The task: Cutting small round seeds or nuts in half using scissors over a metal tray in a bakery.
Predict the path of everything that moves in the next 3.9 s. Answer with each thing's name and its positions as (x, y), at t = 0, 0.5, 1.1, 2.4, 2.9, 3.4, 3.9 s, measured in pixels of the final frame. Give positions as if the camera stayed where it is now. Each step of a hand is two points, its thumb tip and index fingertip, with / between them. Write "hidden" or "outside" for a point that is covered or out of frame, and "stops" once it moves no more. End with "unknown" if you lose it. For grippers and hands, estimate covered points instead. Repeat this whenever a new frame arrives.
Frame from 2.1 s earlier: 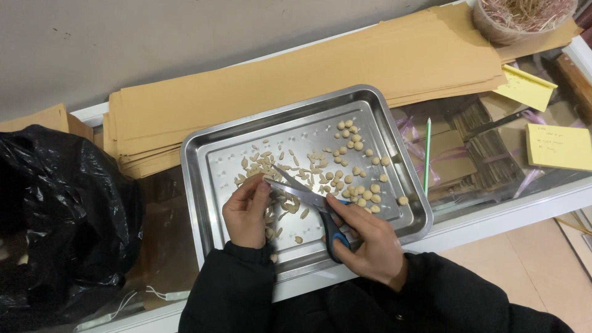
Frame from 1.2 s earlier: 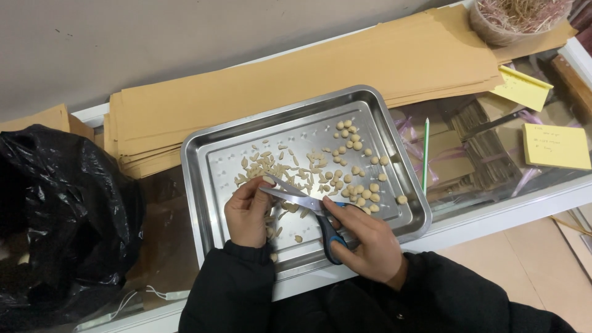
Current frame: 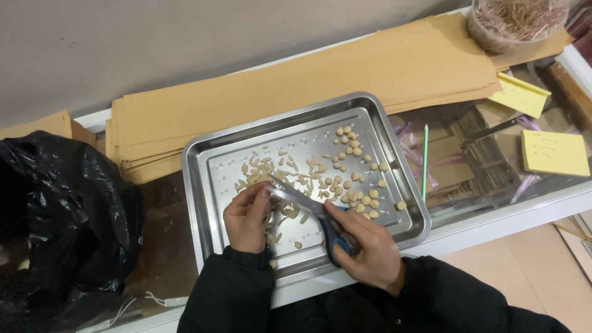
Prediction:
scissors with black and blue handles: (318, 210) (315, 207) (314, 207) (347, 200) (324, 205) (314, 214) (313, 211)
left hand: (267, 192)/(265, 184) (266, 192)/(264, 182) (267, 195)/(263, 182) (342, 156)/(339, 158) (269, 193)/(267, 183) (259, 193)/(262, 180) (261, 197)/(263, 182)
right hand: (334, 240)/(327, 203) (336, 235)/(326, 203) (333, 237)/(325, 203) (351, 234)/(357, 196) (337, 239)/(334, 202) (332, 244)/(323, 207) (332, 241)/(323, 206)

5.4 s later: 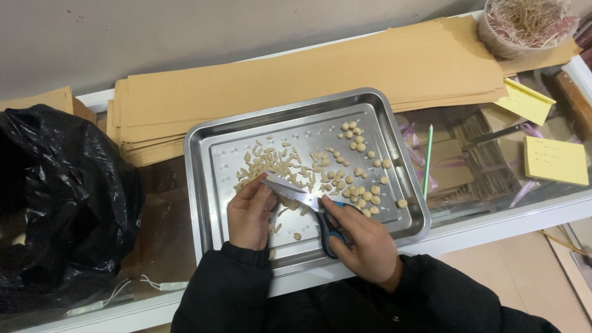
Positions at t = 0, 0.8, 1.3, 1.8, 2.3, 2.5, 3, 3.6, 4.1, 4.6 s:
small round beige seed: (272, 253) (272, 253) (272, 253) (272, 253) (272, 253) (272, 253) (272, 253) (271, 254) (261, 182) (262, 183)
left hand: (267, 189)/(266, 175) (268, 188)/(265, 179) (269, 189)/(268, 179) (269, 189)/(263, 173) (269, 187)/(261, 174) (270, 187)/(260, 172) (254, 185)/(260, 178) (276, 253)/(267, 256) (257, 185)/(258, 177) (259, 190)/(260, 182)

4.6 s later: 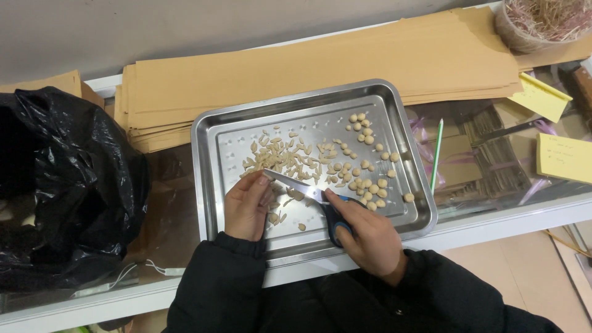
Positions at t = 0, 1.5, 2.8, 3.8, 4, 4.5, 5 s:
small beige seed piece: hidden hidden hidden hidden (272, 217) (260, 171) (266, 177)
left hand: (265, 181)/(266, 172) (267, 183)/(270, 173) (273, 185)/(265, 168) (276, 217)/(273, 218) (273, 219)/(272, 220) (261, 179)/(256, 167) (269, 186)/(265, 174)

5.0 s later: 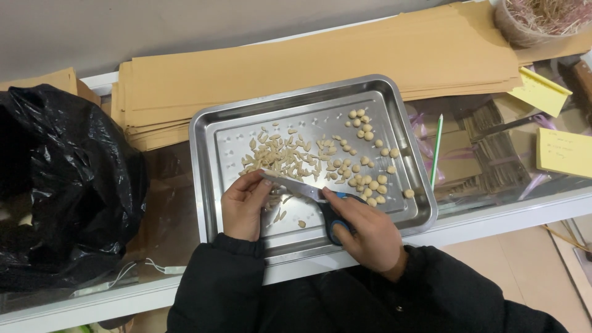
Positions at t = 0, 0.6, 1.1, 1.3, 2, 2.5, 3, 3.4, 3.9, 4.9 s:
scissors with black and blue handles: (317, 194) (315, 196) (332, 188) (343, 185) (390, 181) (328, 192) stops
left hand: (268, 184)/(264, 172) (273, 187)/(263, 170) (257, 179)/(258, 172) (269, 181)/(272, 173) (340, 166)/(338, 163) (272, 165)/(274, 153) (273, 169)/(276, 162) (281, 172)/(275, 156) (275, 171)/(268, 156) (275, 171)/(264, 152)
right hand: (336, 223)/(327, 190) (331, 229)/(326, 192) (345, 226)/(343, 184) (342, 225)/(353, 183) (372, 209)/(387, 171) (337, 224)/(342, 183) (335, 226)/(337, 185) (336, 225)/(339, 185) (339, 227)/(339, 184) (343, 221)/(338, 185)

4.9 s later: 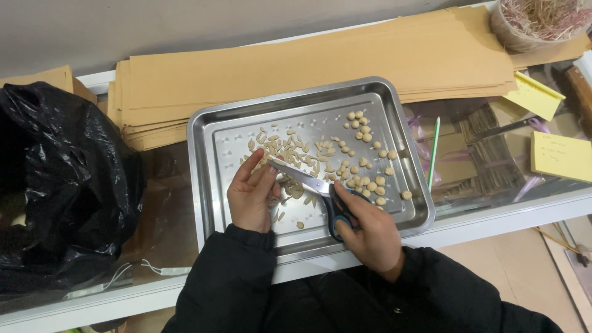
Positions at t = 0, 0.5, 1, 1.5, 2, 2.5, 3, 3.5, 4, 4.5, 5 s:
scissors with black and blue handles: (324, 188) (321, 190) (327, 188) (323, 187) (330, 185) (348, 179) (362, 178) (343, 180) (332, 186) (328, 187) (326, 189)
small round beige seed: hidden hidden hidden hidden hidden hidden hidden (294, 148) (276, 164) stops
left hand: (274, 170)/(263, 151) (274, 168)/(263, 150) (271, 167)/(263, 151) (269, 167)/(264, 150) (266, 165)/(259, 150) (307, 160)/(315, 153) (366, 142)/(370, 138) (296, 167)/(290, 143) (281, 172)/(270, 158) (274, 169)/(277, 161) (273, 168)/(269, 153)
right hand: (341, 220)/(338, 184) (334, 222)/(334, 182) (336, 223)/(341, 181) (338, 220)/(336, 180) (337, 223)/(344, 179) (344, 220)/(361, 175) (360, 217)/(375, 175) (346, 220)/(358, 176) (338, 224)/(347, 180) (336, 225)/(344, 181) (334, 226)/(340, 183)

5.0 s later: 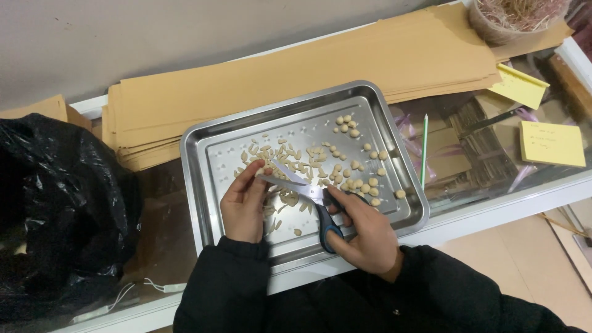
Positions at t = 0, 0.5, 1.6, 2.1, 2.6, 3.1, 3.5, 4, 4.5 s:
left hand: (265, 178)/(260, 164) (267, 182)/(258, 179) (262, 181)/(258, 171) (264, 180)/(261, 162) (265, 180)/(266, 163) (264, 180)/(262, 167) (254, 175)/(253, 166) (258, 179)/(259, 169) (259, 179)/(255, 165)
right hand: (328, 230)/(330, 188) (326, 233)/(328, 191) (329, 229)/(328, 190) (329, 230)/(329, 191) (337, 222)/(332, 189) (335, 222)/(329, 192) (337, 219)/(337, 182) (333, 224)/(331, 189) (329, 231)/(329, 191)

